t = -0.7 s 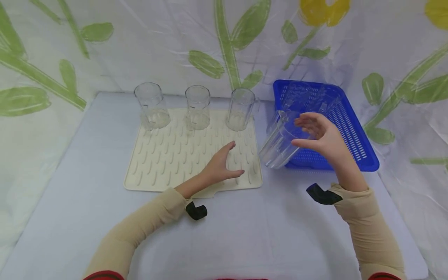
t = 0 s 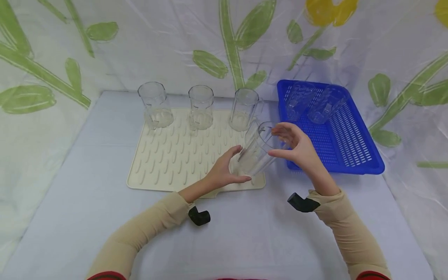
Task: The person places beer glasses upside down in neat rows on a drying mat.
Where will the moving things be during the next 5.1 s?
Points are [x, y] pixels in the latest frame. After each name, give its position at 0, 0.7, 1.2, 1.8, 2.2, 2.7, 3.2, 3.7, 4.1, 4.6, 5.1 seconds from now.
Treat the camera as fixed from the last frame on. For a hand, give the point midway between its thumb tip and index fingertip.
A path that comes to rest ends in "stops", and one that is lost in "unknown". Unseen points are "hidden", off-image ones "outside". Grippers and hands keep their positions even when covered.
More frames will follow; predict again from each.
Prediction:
clear glass beer mug: [256, 150] [253, 148] [249, 148] [246, 148] [246, 148] [245, 148] [237, 154] [237, 156] [236, 157] [235, 156] [226, 155]
left hand: [242, 163] [243, 159] [235, 157] [223, 153] [221, 145] [221, 142] [230, 146] [235, 154] [235, 156] [234, 155] [225, 151]
right hand: [270, 138] [267, 138] [268, 140] [266, 141] [264, 146] [263, 153] [248, 168] [240, 171] [238, 172] [235, 170] [231, 170]

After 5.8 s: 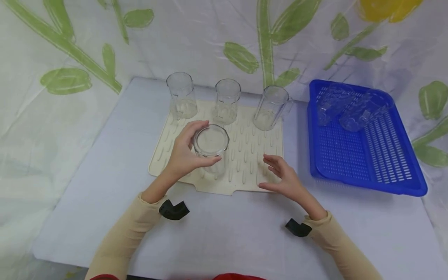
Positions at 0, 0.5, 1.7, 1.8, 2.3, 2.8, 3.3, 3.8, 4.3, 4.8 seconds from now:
clear glass beer mug: [211, 149] [183, 145] [167, 140] stops
left hand: [211, 141] [179, 137] [161, 131] stops
right hand: [260, 171] [265, 170] [266, 170] [266, 170] [266, 166] [273, 163] [285, 160] [297, 147] [319, 127] [350, 85]

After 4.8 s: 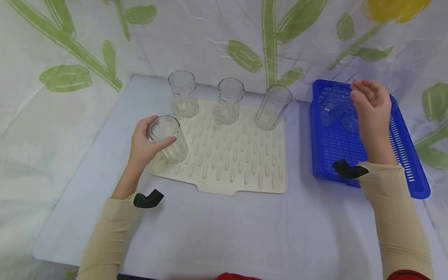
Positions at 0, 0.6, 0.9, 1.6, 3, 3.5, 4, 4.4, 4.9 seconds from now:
clear glass beer mug: [336, 104] [336, 104] [336, 104] [336, 104] [336, 109] [346, 104] [354, 100] [352, 96] [340, 95]
right hand: [356, 86] [357, 80] [356, 83] [348, 94] [345, 99] [357, 94] [366, 86] [366, 85] [356, 83]

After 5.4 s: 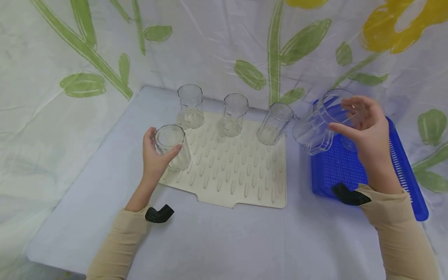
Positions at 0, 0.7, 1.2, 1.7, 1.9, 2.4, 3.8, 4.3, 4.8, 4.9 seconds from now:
clear glass beer mug: [325, 121] [294, 141] [272, 156] [257, 163] [256, 164] [253, 164] [243, 157] [239, 153] [241, 156] [241, 157]
left hand: [162, 136] [181, 148] [235, 172] [238, 177] [235, 178] [233, 176] [222, 150] [232, 147] [241, 153] [240, 153]
right hand: [336, 111] [308, 131] [289, 145] [274, 153] [274, 155] [275, 154] [262, 166] [252, 166] [237, 167] [235, 167]

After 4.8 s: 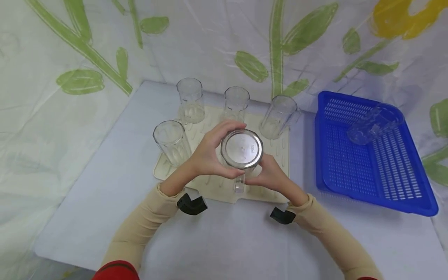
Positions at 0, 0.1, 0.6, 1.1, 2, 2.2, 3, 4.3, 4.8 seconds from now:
clear glass beer mug: [242, 152] [243, 154] [239, 157] [235, 151] [227, 150] stops
left hand: [241, 150] [241, 151] [237, 153] [234, 144] [225, 140] stops
right hand: [239, 164] [236, 164] [232, 166] [238, 164] [264, 153] [273, 150] [297, 153] [341, 114] [392, 105]

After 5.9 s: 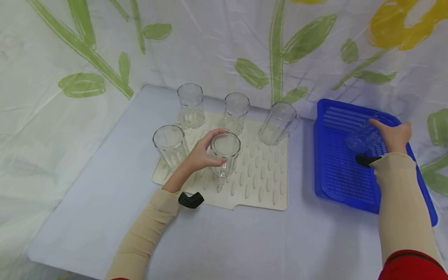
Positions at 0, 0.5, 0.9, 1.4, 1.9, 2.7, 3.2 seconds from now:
clear glass beer mug: [370, 135] [370, 134] [372, 135] [372, 134] [371, 133] [366, 122] [355, 121]
right hand: [390, 119] [385, 124] [383, 125] [384, 122] [386, 120] [392, 109] [390, 106]

